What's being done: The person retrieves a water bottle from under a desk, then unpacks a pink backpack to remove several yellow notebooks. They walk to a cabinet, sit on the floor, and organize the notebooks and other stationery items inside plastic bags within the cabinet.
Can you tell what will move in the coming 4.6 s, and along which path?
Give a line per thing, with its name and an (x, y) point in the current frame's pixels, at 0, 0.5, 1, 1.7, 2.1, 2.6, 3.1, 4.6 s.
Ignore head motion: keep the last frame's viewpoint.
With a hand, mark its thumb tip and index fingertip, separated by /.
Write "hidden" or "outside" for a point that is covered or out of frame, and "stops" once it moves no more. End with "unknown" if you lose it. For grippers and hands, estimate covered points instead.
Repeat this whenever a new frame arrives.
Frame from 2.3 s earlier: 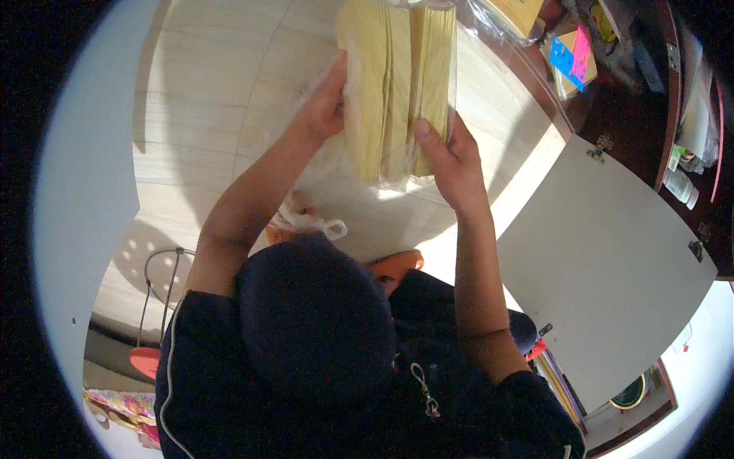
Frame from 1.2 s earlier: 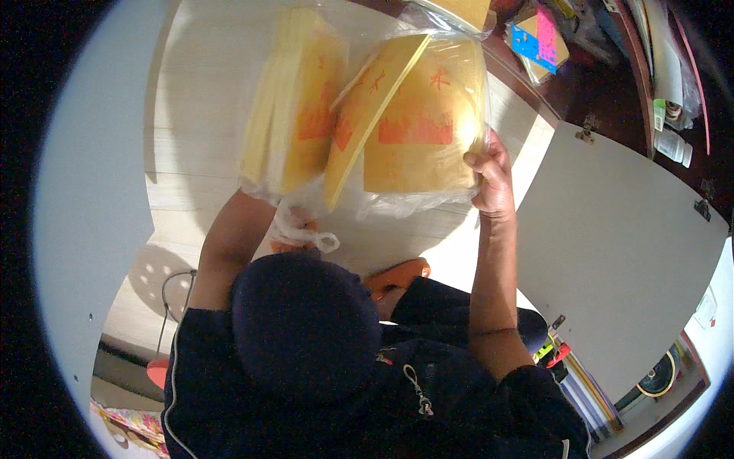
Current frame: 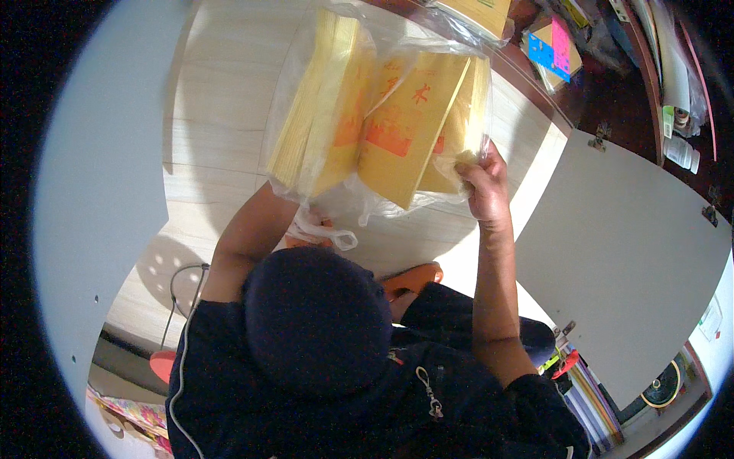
plastic-wrapped yellow notebooks with red print: (376, 115) (392, 126) (435, 138) (474, 151) (482, 143) (513, 165) (544, 174) (583, 94)
right hand: (463, 170)/(461, 133) (450, 162)/(449, 131) (423, 175)/(442, 154) (458, 187)/(464, 161) (465, 181)/(465, 157) (534, 211)/(482, 180) (507, 197)/(488, 176) (489, 128)/(480, 122)

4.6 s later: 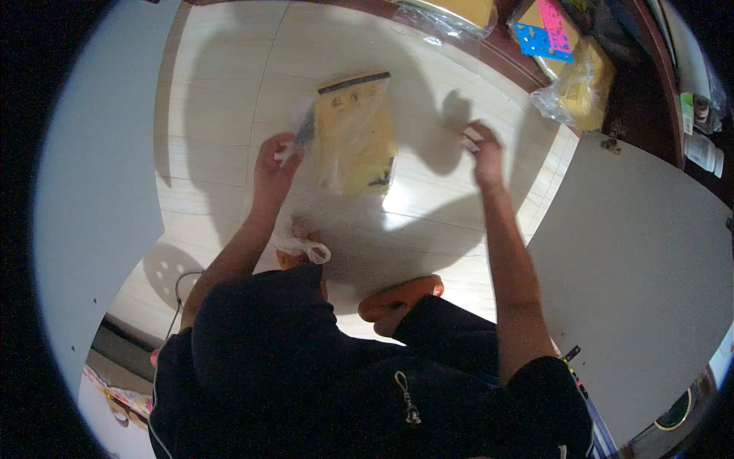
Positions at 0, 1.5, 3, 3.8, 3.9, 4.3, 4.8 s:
clear carrier bag of yellow notebooks: (353, 135) (353, 135) (573, 34) (587, 39) (576, 31) (584, 48) (577, 46)
blue stencil ruler: (541, 42) (541, 42) (541, 42) (541, 42) (541, 42) (534, 55) (482, 77)
pink stencil ruler: (554, 24) (554, 24) (554, 24) (554, 24) (554, 24) (554, 40) (553, 61)
left hand: (300, 151)/(290, 138) (424, 18)/(418, 14) (285, 81)/(291, 80) (489, 58)/(477, 70) (514, 42)/(507, 57) (520, 60)/(519, 69) (495, 113)/(492, 106)
right hand: (487, 129)/(478, 123) (579, 65)/(577, 69) (582, 47)/(574, 52) (596, 71)/(598, 56) (577, 67)/(579, 48) (552, 65)/(559, 51) (563, 68)/(565, 71)

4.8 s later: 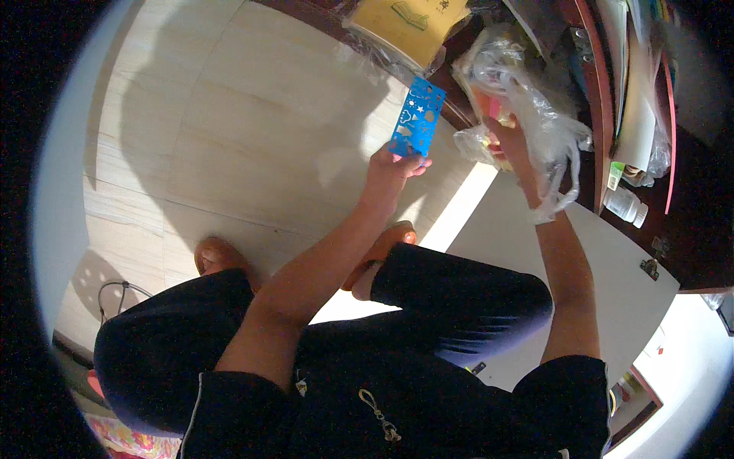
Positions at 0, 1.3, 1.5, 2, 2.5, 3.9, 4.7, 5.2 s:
blue stencil ruler: (417, 118) (440, 123) (512, 145) hidden hidden hidden hidden hidden
pink stencil ruler: (493, 112) (474, 142) (635, 252) hidden hidden hidden hidden hidden
left hand: (422, 157)/(421, 148) (370, 31)/(409, 39) (449, 33)/(494, 16) (502, 39)/(551, 47) (475, 41)/(499, 42) (303, 59)/(311, 54) (259, 102)/(265, 99) (262, 98)/(269, 95)
right hand: (500, 119)/(502, 119) (493, 170)/(471, 161) (549, 201)/(519, 187) unknown

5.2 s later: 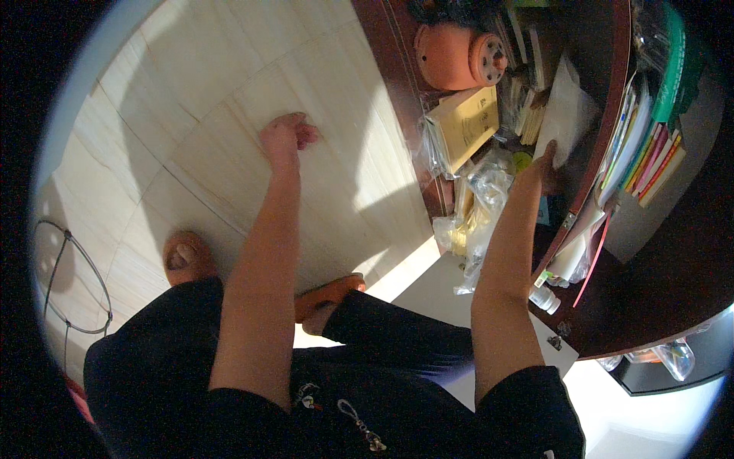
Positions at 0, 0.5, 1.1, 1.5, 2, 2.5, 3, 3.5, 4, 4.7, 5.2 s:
white foam sheet: (567, 109) (556, 121) (583, 93) (583, 93) (583, 93) (583, 93) (583, 93) (583, 93) (583, 93) hidden hidden
wrapped stack of tan notebooks with dark spines: (544, 52) (544, 52) (544, 52) (544, 52) (544, 52) (537, 39) (535, 45) (531, 44) (571, 55) (562, 108) (555, 123)
right hand: (551, 140)/(557, 176) (544, 182)/(531, 168) (567, 97)/(561, 99) (567, 80)/(553, 79) (546, 60)/(530, 61) (555, 71)/(544, 63) (557, 82)/(549, 69) (554, 77)/(542, 66) (575, 84)/(561, 67) (564, 148)/(557, 128) (554, 164)/(549, 144)

